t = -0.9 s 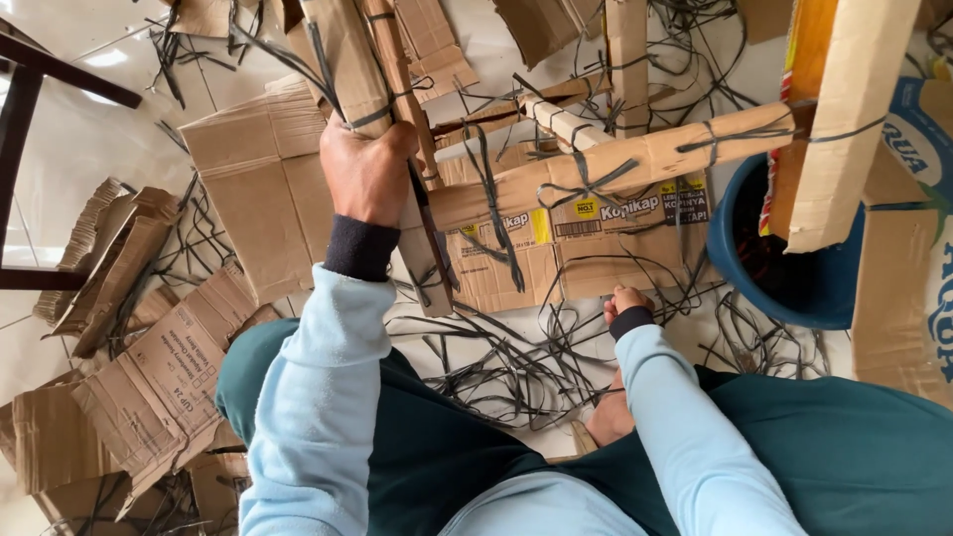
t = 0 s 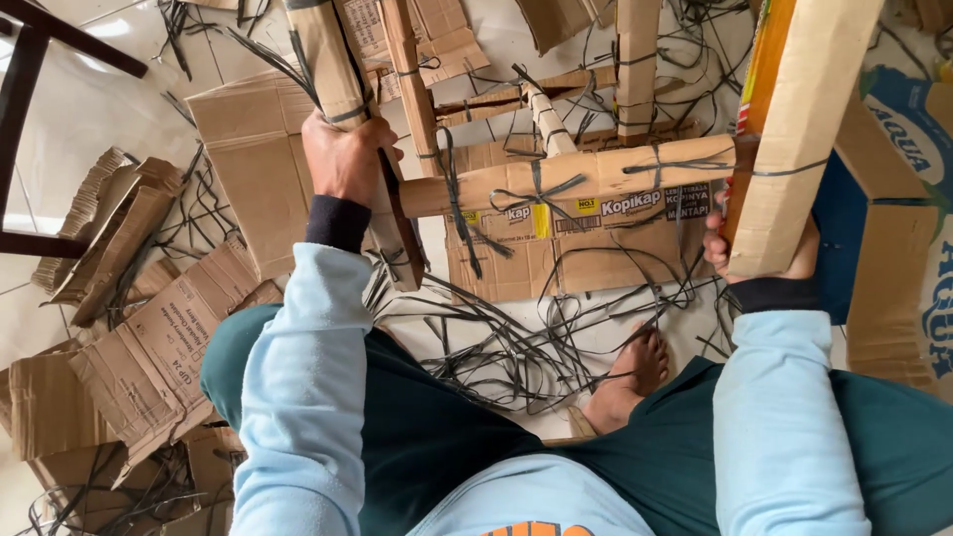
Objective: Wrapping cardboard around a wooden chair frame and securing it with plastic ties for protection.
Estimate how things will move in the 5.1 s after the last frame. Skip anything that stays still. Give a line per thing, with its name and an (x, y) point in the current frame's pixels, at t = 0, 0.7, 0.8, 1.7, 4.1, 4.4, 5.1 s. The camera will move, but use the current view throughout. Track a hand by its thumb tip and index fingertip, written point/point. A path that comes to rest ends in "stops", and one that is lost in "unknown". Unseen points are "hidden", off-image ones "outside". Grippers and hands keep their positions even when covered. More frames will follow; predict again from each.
cardboard-wrapped wooden chair frame: (543, 127) (530, 130) (534, 134) (595, 97) stops
flat Kopikap cardboard sheet: (573, 238) (573, 238) (573, 238) (584, 285) outside (940, 91) outside
left hand: (389, 135)/(376, 137) (351, 144)/(320, 122) (350, 94)/(246, 64) (743, 197)/(668, 187) (814, 171)/(751, 86) (737, 193)/(731, 220) outside/(522, 51)
right hand: (795, 192)/(732, 188) (716, 232)/(677, 229) (758, 231)/(691, 204) (763, 268)/(759, 269) (862, 237)/(853, 236) (722, 282)/(728, 258) (786, 250)/(818, 195)

